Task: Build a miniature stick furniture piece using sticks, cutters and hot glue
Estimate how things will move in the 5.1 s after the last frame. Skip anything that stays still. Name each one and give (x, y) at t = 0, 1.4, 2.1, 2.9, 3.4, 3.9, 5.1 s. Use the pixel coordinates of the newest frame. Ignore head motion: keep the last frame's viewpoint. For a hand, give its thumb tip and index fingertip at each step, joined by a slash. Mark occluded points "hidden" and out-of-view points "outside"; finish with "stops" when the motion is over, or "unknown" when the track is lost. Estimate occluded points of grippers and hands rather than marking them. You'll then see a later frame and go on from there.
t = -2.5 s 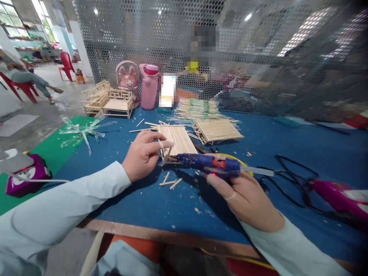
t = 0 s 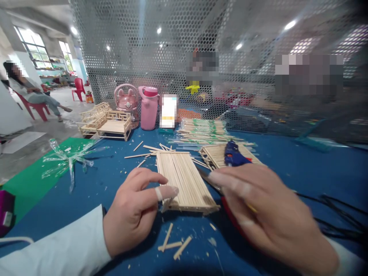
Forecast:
left hand: (155, 192)/(177, 192) (162, 184)/(160, 172) (165, 186)/(163, 174) (166, 186)/(163, 174) (165, 184)/(161, 172) (163, 183)/(156, 168) (161, 184)/(158, 167)
right hand: (228, 191)/(208, 176) (174, 190)/(175, 201) (173, 189)/(176, 202) (174, 191)/(177, 203) (234, 183)/(227, 152) (205, 202)/(202, 190) (183, 233)/(184, 241)

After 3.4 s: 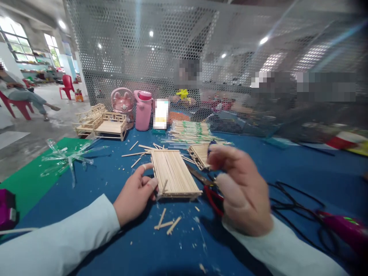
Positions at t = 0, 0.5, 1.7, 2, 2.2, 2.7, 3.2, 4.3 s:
short wooden stick: (174, 225) (174, 225) (174, 225) (174, 217) (179, 223) (201, 160) (194, 166) (210, 176)
left hand: (159, 178)/(156, 168) (158, 176)/(152, 165) (156, 178)/(153, 164) (156, 178)/(154, 164) (154, 176)/(153, 164) (159, 177)/(155, 166) (143, 165)/(144, 153) (155, 174)/(159, 168)
right hand: (211, 171)/(207, 149) (192, 189)/(190, 180) (174, 217)/(175, 224) (182, 213)/(177, 219) (191, 224)/(182, 223) (201, 162)/(201, 160) (196, 170)/(197, 167) (214, 178)/(212, 180)

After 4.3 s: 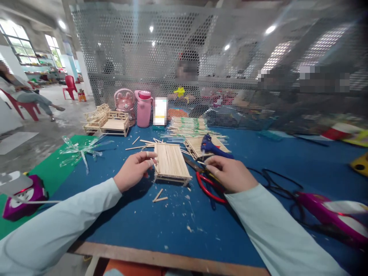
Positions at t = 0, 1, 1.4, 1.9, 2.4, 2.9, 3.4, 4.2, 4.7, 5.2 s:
short wooden stick: (201, 163) hidden hidden hidden hidden hidden hidden hidden (194, 172) (194, 172)
left hand: (154, 162)/(157, 157) (152, 165)/(154, 153) (162, 178)/(154, 179) (162, 177)/(157, 180) (161, 175)/(157, 180) (162, 178)/(154, 172) (161, 177)/(158, 168) (159, 164)/(153, 142) (158, 165)/(163, 163) (158, 165)/(163, 164)
right hand: (206, 165)/(204, 167) (161, 163)/(157, 163) (161, 165)/(158, 162) (161, 166)/(159, 165) (161, 166)/(158, 165) (169, 168)/(156, 160) (173, 169)/(155, 161) (174, 170)/(153, 160) (224, 150)/(217, 136) (215, 153)/(210, 145)

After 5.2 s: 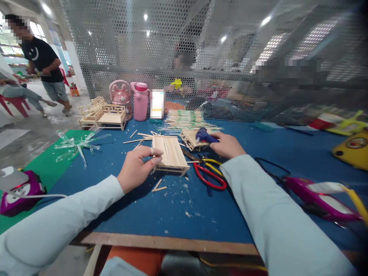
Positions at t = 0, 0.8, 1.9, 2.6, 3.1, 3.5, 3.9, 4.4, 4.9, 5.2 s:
blue hot glue gun: (206, 137) (208, 135) (190, 173) (191, 170) (192, 171) (189, 172) (192, 169) (203, 148) (209, 135) (199, 137)
left hand: (158, 157)/(162, 155) (153, 158)/(162, 156) (148, 158)/(163, 153) (147, 158)/(164, 152) (148, 158)/(164, 153) (148, 158)/(164, 152) (148, 158)/(163, 153) (148, 158)/(163, 152) (147, 160)/(160, 144) (151, 154)/(158, 142)
right hand: (212, 145)/(207, 137) (202, 141)/(202, 140) (190, 186)/(183, 182) (192, 183)/(183, 182) (191, 184)/(187, 190) (189, 184)/(185, 184) (191, 180)/(185, 179) unknown

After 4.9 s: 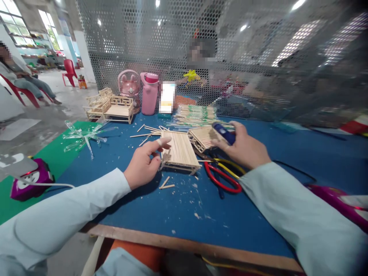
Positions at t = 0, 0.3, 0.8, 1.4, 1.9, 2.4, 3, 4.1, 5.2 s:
blue hot glue gun: (225, 133) (212, 135) (219, 137) (222, 139) stops
left hand: (155, 156)/(170, 140) (160, 150)/(168, 138) (160, 156)/(174, 152) (161, 158)/(176, 152) (157, 154)/(163, 143) (160, 162)/(164, 153) (160, 163)/(166, 154) (159, 163)/(165, 153) (157, 157)/(164, 150)
right hand: (213, 139)/(229, 125) (204, 140)/(212, 131) (210, 141)/(225, 132) (222, 138)/(227, 129) (208, 153)/(206, 142) (206, 159)/(198, 152) (189, 160)/(178, 143) (184, 164)/(168, 146) (182, 164)/(166, 145)

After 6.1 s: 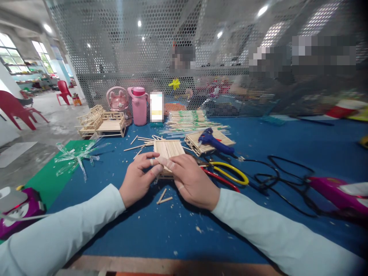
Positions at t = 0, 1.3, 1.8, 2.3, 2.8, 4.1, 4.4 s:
left hand: (160, 166)/(166, 164) (139, 152)/(147, 154) (140, 152)/(148, 155) (141, 152)/(148, 155) (142, 153)/(150, 157) (149, 154)/(165, 164) (152, 156)/(166, 165)
right hand: (177, 175)/(156, 158) (193, 166)/(187, 144) (194, 164)/(187, 145) (192, 165)/(184, 147) (191, 166)/(181, 148) (175, 170)/(161, 157) (176, 169)/(159, 159)

